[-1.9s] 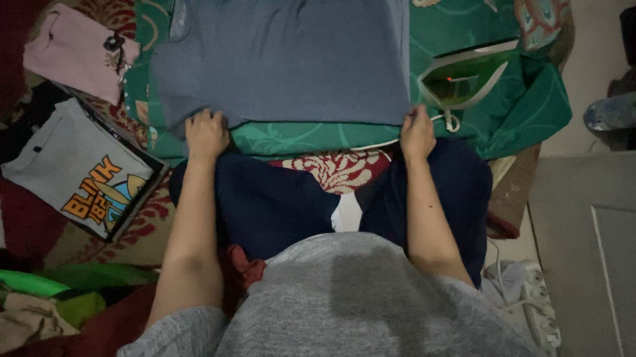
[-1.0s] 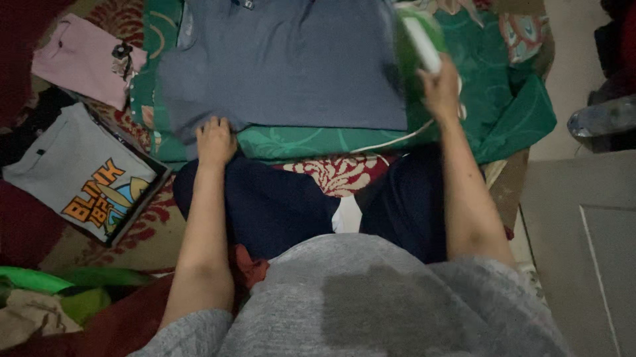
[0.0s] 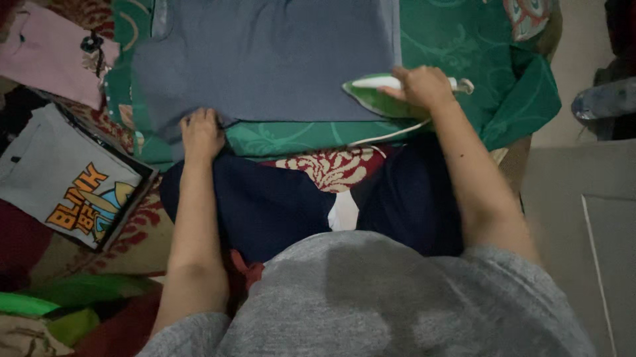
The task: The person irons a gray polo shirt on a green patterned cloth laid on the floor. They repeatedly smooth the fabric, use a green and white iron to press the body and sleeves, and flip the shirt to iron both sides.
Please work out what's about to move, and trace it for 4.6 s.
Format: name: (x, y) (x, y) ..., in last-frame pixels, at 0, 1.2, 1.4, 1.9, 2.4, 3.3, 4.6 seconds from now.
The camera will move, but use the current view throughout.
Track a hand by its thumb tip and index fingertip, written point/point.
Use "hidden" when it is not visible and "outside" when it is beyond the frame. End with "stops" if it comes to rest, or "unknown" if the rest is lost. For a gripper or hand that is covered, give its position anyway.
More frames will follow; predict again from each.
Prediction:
green and white iron: (396, 96) (262, 104) (254, 110) (233, 87) (228, 81) (201, 42) (259, 66)
left hand: (217, 129)/(214, 119) (222, 130)/(218, 128) (216, 131)/(216, 128) (153, 81)/(144, 75) (147, 71)/(123, 66) (138, 77)/(133, 80) (186, 61)/(161, 36)
right hand: (380, 91)/(396, 79) (243, 95)/(270, 83) (237, 105)/(262, 91) (209, 72)/(235, 62) (216, 84)/(228, 64) (174, 23)/(193, 12) (246, 64)/(257, 46)

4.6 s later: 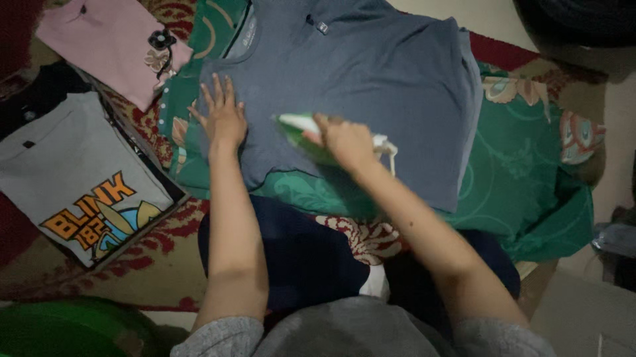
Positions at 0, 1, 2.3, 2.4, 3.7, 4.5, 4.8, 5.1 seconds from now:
green and white iron: (320, 138) (461, 137) (369, 166) (384, 173) (317, 168) (444, 172) (383, 165) (435, 157)
left hand: (242, 105)/(227, 76) (240, 108)/(226, 81) (273, 174)/(266, 158) (262, 166)/(260, 158) (241, 176)/(242, 160) (246, 175)/(246, 159) (252, 178)/(249, 160) (256, 176)/(250, 162)
right hand: (308, 131)/(322, 117) (474, 116)/(489, 124) (361, 167)/(369, 148) (375, 174)/(385, 154) (300, 165)/(319, 154) (452, 151)/(462, 164) (386, 157)/(399, 149) (446, 144)/(460, 141)

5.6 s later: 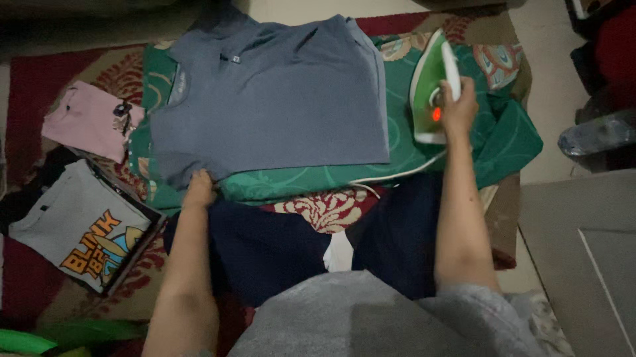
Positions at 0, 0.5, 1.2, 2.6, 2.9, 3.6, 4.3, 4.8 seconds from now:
blue-gray shirt: (276, 97) (276, 97) (276, 97) (244, 126) (241, 124) (242, 128) (246, 128) (240, 129)
green and white iron: (434, 91) (440, 102) (426, 101) stops
left hand: (216, 186)/(206, 173) (217, 183)/(205, 169) (213, 182)/(205, 172) (306, 193)/(298, 182) (313, 190)/(306, 177) (310, 199)/(303, 194) (284, 232)/(277, 212) (188, 251)/(180, 224)
right hand: (440, 88)/(452, 86) (438, 121)/(457, 113) (366, 162)/(368, 150) (299, 237)/(301, 226) (313, 210)/(318, 204) (324, 187)/(326, 180) (330, 136)/(317, 118) (357, 113)/(354, 101)

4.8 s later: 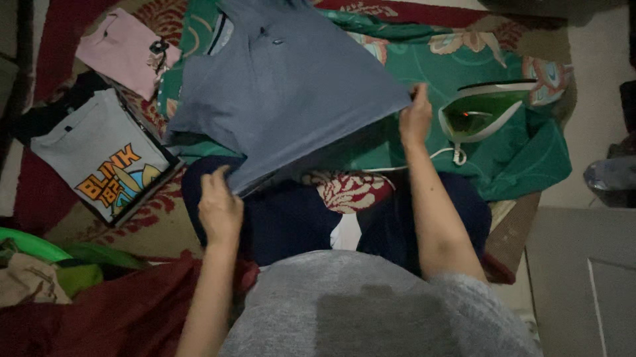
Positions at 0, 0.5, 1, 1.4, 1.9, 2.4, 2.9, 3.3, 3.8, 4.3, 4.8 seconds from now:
blue-gray shirt: (288, 94) (301, 105) (308, 130) (307, 120) (318, 140) outside (311, 54) (313, 53) (312, 67) (325, 18) (329, 67)
left hand: (227, 195)/(227, 168) (193, 169)/(205, 155) (184, 135)/(186, 125) (239, 126)/(214, 110) (256, 131)/(260, 128) outside (206, 116)/(208, 107) (171, 109)/(168, 89) (201, 109)/(201, 89) (156, 47)/(170, 35) (230, 130)/(235, 123)
right hand: (413, 106)/(414, 93) (468, 129)/(487, 121) (450, 131)/(461, 112) (370, 147)/(381, 135) (382, 167)/(372, 149) outside (413, 139)/(416, 128) (452, 127)/(460, 108) (423, 99)/(420, 86) (501, 40)/(504, 23) (423, 143)/(425, 137)

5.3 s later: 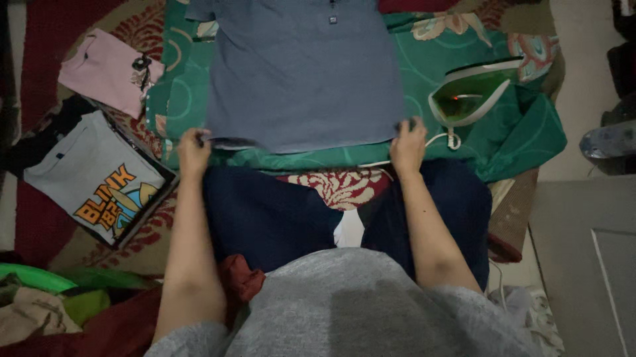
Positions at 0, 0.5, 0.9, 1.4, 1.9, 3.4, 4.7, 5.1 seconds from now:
green and white iron: (471, 94) (471, 94) (471, 94) (471, 94) (458, 78) (239, 97) (306, 142) (377, 132)
left hand: (206, 140)/(204, 132) (191, 153)/(190, 147) (195, 155)/(197, 150) (207, 154)/(205, 148) (205, 154)/(194, 156) (172, 100)/(173, 102) (194, 138)/(192, 141) (196, 138)/(194, 141)
right hand: (400, 137)/(403, 122) (413, 139)/(414, 124) (411, 145)/(409, 136) (423, 136)/(428, 133) (451, 92)/(475, 82) (249, 101)/(264, 86) (289, 141)/(299, 129) (368, 128)/(378, 112)

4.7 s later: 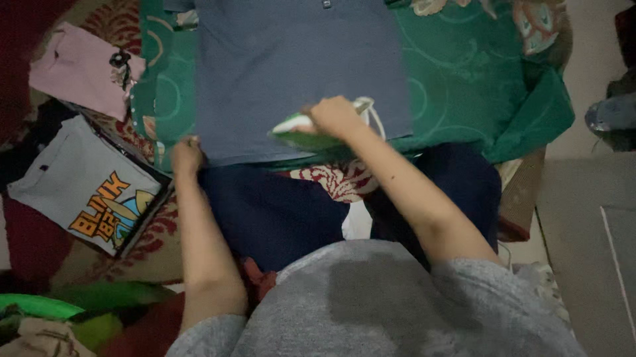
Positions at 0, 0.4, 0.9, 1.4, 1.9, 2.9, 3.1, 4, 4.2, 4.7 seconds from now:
green and white iron: (316, 131) (388, 113) (334, 132) (387, 83) (344, 81) (455, 51) (474, 55) (474, 74) stops
left hand: (196, 137)/(194, 141) (199, 137)/(197, 140) (231, 133)/(209, 117) (263, 158)/(220, 115) (261, 158)/(221, 119) (261, 158)/(225, 119) (262, 156)/(224, 117) (257, 153)/(220, 111) (244, 135)/(212, 116) (198, 126)/(200, 128)
right hand: (296, 132)/(305, 118) (375, 110)/(384, 93) (317, 128)/(331, 116) (382, 67)/(399, 66) (334, 67)/(348, 61) (465, 38)/(476, 40) (484, 67)/(497, 60) (408, 123)/(412, 111) (405, 123)/(420, 106) (421, 117)/(429, 114)

